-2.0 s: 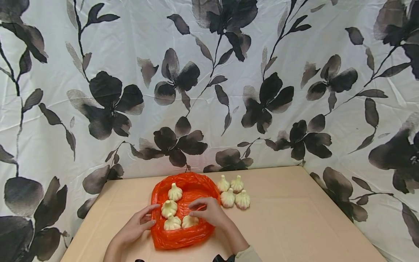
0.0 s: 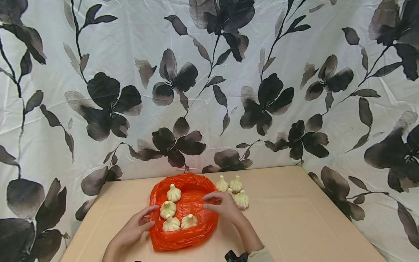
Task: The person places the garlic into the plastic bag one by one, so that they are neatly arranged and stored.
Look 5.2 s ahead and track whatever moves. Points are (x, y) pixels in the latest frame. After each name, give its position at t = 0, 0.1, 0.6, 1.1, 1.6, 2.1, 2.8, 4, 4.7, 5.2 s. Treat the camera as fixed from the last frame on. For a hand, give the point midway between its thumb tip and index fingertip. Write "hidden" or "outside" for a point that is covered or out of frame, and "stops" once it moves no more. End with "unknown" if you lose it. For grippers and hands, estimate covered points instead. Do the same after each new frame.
right hand: (201, 204) (202, 204) (207, 203) (210, 204) (214, 204) (219, 203) (232, 200) (243, 193) (242, 191) (239, 192)

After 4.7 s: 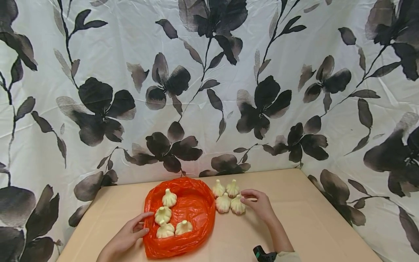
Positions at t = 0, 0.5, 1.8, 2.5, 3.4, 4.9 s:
white garlic bulb: (238, 205) (238, 205) (235, 215) (231, 215) (222, 211) (199, 206)
right hand: (241, 198) (237, 199) (235, 205) (231, 206) (223, 203) (198, 199)

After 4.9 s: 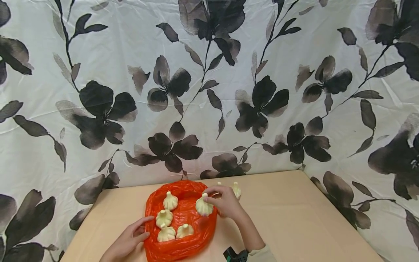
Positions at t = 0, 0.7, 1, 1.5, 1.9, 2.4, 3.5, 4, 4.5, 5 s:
white garlic bulb: (204, 206) (194, 204) (189, 204) (187, 206) (185, 209) stops
left hand: (150, 228) (152, 225) (153, 225) (152, 224) (153, 225) (153, 224) (153, 225) (154, 223) stops
right hand: (201, 199) (191, 196) (188, 197) (184, 198) (183, 200) (181, 202) (181, 201) (188, 194) (197, 189) (204, 188)

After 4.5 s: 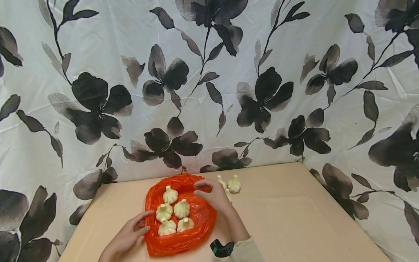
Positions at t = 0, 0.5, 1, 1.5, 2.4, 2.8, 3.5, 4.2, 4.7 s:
right hand: (193, 190) (200, 190) (210, 193) (216, 192) (226, 190) (228, 190) (229, 192) stops

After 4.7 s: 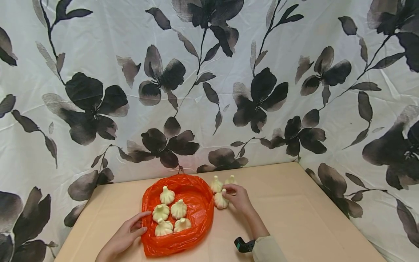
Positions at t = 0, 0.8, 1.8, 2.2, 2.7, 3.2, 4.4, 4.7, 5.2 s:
white garlic bulb: (221, 200) (223, 191) (219, 185) (214, 185) (208, 186) (207, 191) (195, 204) (192, 203) (189, 204)
left hand: (147, 222) (150, 217) (151, 218) (150, 219) (149, 221) (150, 226) (143, 235) stops
right hand: (221, 193) (222, 187) (218, 181) (213, 180) (207, 182) (204, 186) (194, 196) (192, 196) (188, 197)

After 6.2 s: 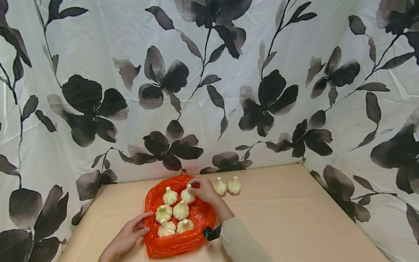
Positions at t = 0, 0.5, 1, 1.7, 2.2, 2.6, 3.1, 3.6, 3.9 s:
left hand: (150, 222) (150, 223) (150, 223) (148, 225) (149, 224) (151, 222) (151, 225) (147, 229) (148, 231)
right hand: (186, 189) (185, 190) (186, 189) (191, 190) (195, 189) (200, 187) (207, 189) (214, 196) (217, 197)

